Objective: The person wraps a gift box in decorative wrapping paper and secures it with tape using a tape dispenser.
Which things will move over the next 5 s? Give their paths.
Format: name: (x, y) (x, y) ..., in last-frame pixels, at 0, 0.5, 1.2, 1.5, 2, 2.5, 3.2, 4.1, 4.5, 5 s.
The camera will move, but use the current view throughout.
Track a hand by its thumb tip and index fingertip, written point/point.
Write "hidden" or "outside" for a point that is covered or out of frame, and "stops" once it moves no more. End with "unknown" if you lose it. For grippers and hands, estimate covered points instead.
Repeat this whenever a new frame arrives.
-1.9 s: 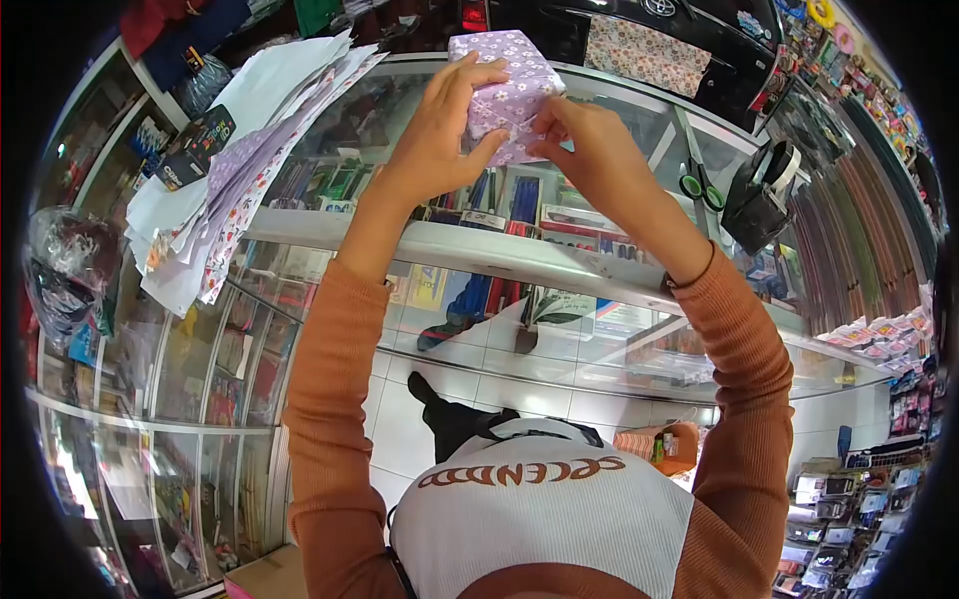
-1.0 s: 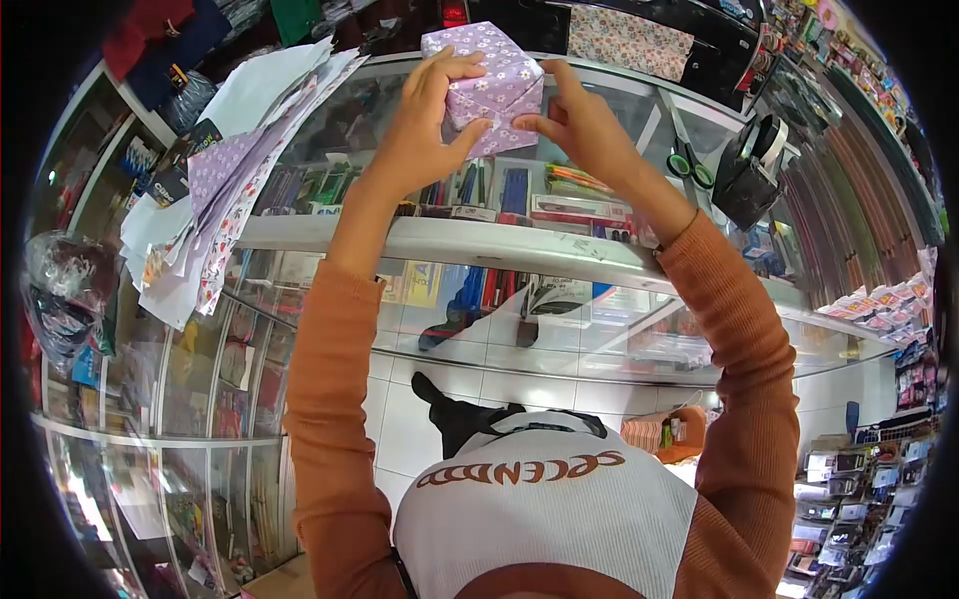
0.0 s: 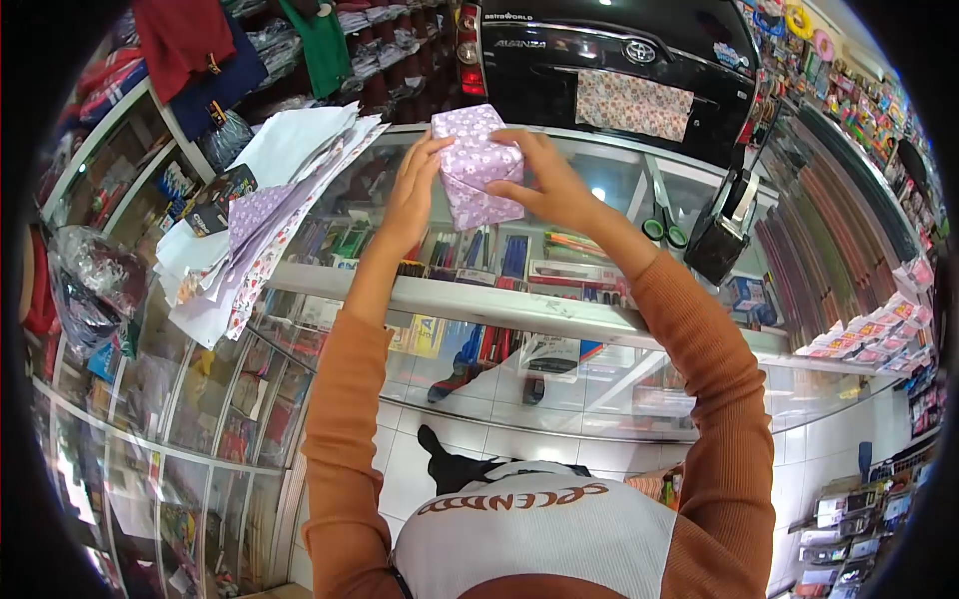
purple floral wrapped gift box: (478, 163) (457, 178) (480, 189) (486, 209) (501, 574) outside (769, 559) (721, 477) (724, 480) (730, 495)
left hand: (440, 163)/(451, 143) (364, 160)/(395, 148) (467, 219)/(448, 161) (482, 264)/(431, 188) (488, 564)/(413, 508) (581, 597)/(531, 572) (730, 557)/(711, 541) (687, 580)/(685, 578) (686, 577)/(681, 574) (684, 584)/(674, 585)
right hand: (490, 194)/(496, 131) (481, 184)/(494, 141) (485, 227)/(487, 161) (494, 265)/(530, 159) (510, 563)/(547, 461) (620, 572)/(608, 528) (747, 543)/(737, 519) (703, 484)/(719, 465) (707, 484)/(717, 468) (687, 551)/(687, 538)

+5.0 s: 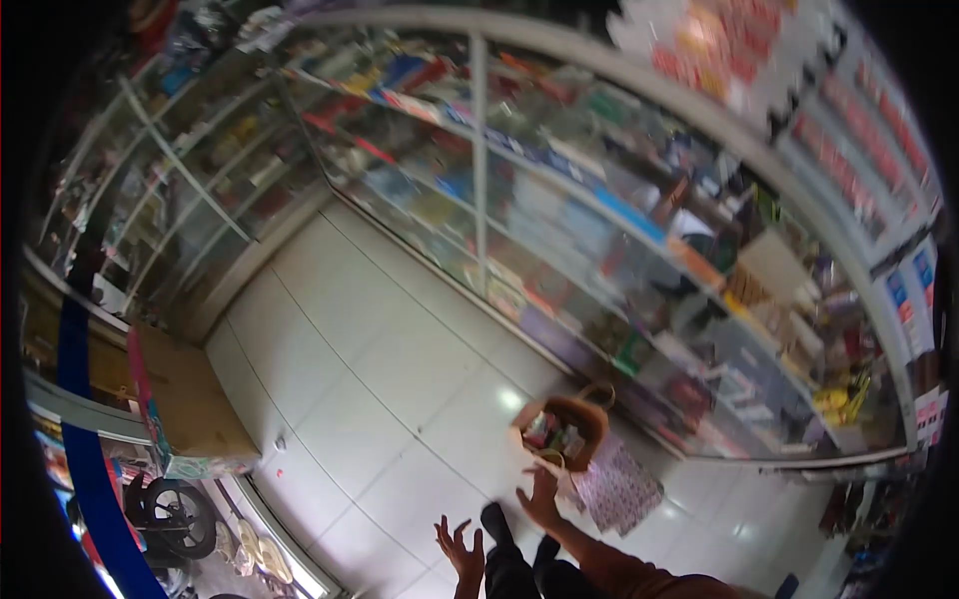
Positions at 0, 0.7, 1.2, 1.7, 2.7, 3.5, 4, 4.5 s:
left hand: (482, 532)/(469, 522) (334, 328)/(346, 325) (202, 65)/(208, 71) (286, 1)/outside (300, 5)/outside outside/(298, 3) outside outside
right hand: (514, 493)/(523, 471) (339, 329)/(336, 277) outside (318, 2)/(324, 1) outside outside outside outside

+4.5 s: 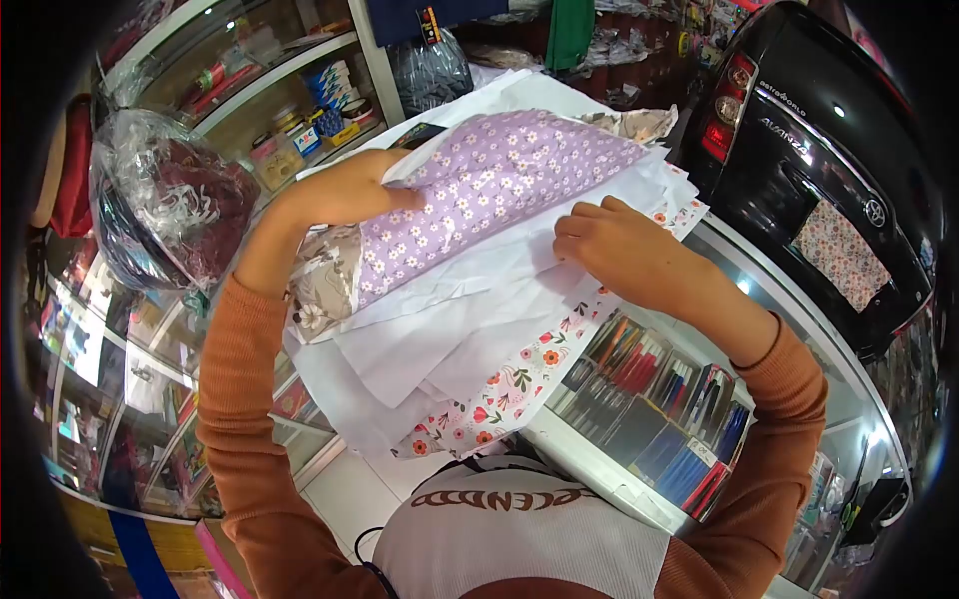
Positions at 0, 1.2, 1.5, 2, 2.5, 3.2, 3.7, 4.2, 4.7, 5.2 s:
white wrapping sheet with red flowers: (524, 292) (678, 396) (679, 450) (679, 450) (679, 450) (679, 450) (679, 450) (684, 436) (785, 485) (787, 496)
small black Magic box: (415, 138) hidden hidden hidden (430, 207) (460, 191) (448, 179) (437, 195) stops
bunch of assorted wrapping paper sheets: (479, 195) (534, 173) (538, 187) (525, 202) (547, 274) (537, 244) (470, 236) (483, 240) stops
left hand: (423, 202)/(427, 180) (404, 194)/(409, 155) (408, 204)/(413, 161) (401, 145)/(399, 153) (482, 263)/(473, 230) (443, 254)/(432, 171) (426, 234)/(419, 153) (438, 288)/(441, 215) (642, 559)/(676, 470) (702, 455)/(694, 432)
right hand: (587, 267)/(568, 254) (768, 483)/(778, 458) (760, 475)/(749, 431) (577, 243)/(578, 223) (692, 199)/(652, 194) (671, 148)/(646, 140) (565, 165)/(544, 187) (699, 384)/(704, 304) (765, 516)/(796, 436) (757, 555)/(782, 505)

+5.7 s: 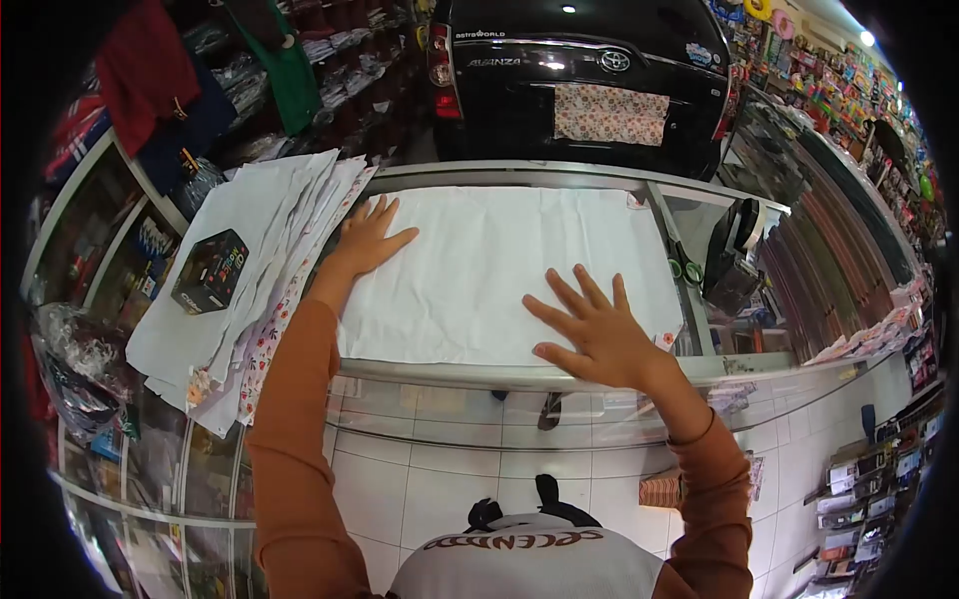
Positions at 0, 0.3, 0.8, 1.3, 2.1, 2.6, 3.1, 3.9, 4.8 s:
pink toy box: hidden hidden hidden hidden (694, 488) hidden hidden (787, 467) (511, 252)
white wrapping sheet with red flowers: (502, 274) (509, 270) (503, 266) (539, 270) (532, 286) (532, 286) (532, 286) (532, 286) (445, 289)
left hand: (414, 237)/(392, 202) (426, 250)/(392, 203) (429, 244)/(408, 200) (575, 336)/(552, 290) (554, 333)/(536, 309) unknown
right hand: (540, 356)/(533, 301) (542, 268)/(542, 233) (580, 212)/(630, 186) (661, 240)/(659, 199) (714, 488)/(710, 489) unknown

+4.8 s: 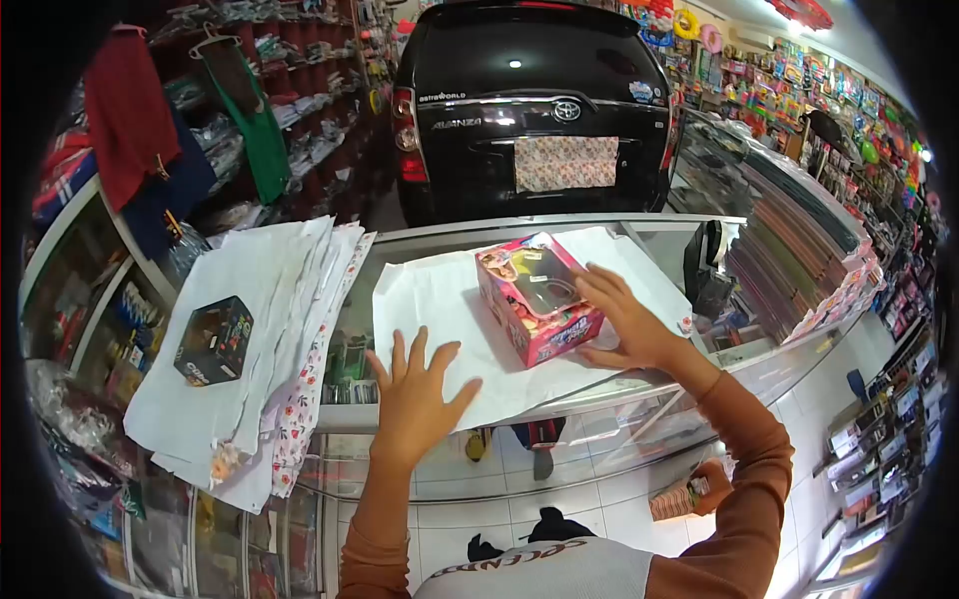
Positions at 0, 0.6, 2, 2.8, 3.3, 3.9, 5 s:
pink toy box: (538, 298) (536, 286) (559, 256) (563, 264) hidden hidden hidden
white wrapping sheet with red flowers: (487, 337) (502, 338) (567, 305) (575, 307) (554, 300) (540, 296) (518, 278)
left hand: (471, 380)/(456, 345) (430, 377)/(405, 339) (561, 288)/(539, 235) (573, 310)/(526, 236) (512, 246)/(521, 235) (489, 223)/(474, 200) (489, 296)/(496, 259)
right hand: (584, 352)/(574, 278) (565, 335)/(578, 271) (568, 338)/(571, 272) (630, 233)/(629, 217) (544, 274)/(535, 262) (548, 300)/(538, 287) (540, 312)/(524, 277)

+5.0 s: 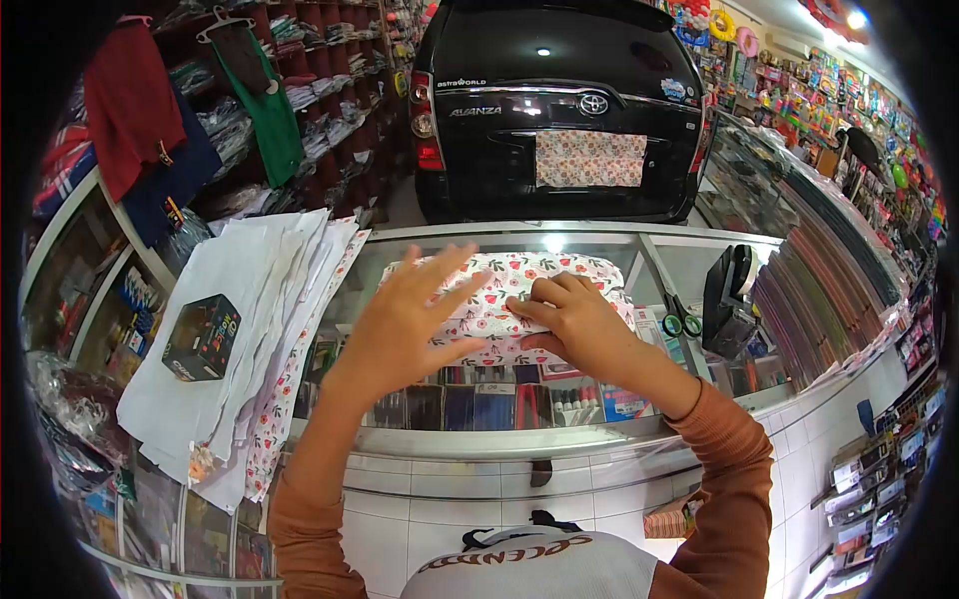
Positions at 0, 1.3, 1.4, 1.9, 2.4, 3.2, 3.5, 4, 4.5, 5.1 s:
left hand: (464, 329)/(474, 286) (483, 344)/(476, 315) (483, 344)/(476, 315) (483, 344)/(476, 314) (481, 345)/(474, 315) (482, 344)/(472, 319) (482, 347)/(472, 320) (488, 340)/(479, 316) stops
right hand: (528, 346)/(511, 304) (623, 264)/(615, 263) (624, 262)/(613, 266) (617, 257)/(608, 245) (616, 297)/(614, 273) (530, 347)/(523, 313) (600, 323)/(604, 298) (757, 292)/(765, 280) (727, 297)/(757, 281) (752, 310)/(767, 301)

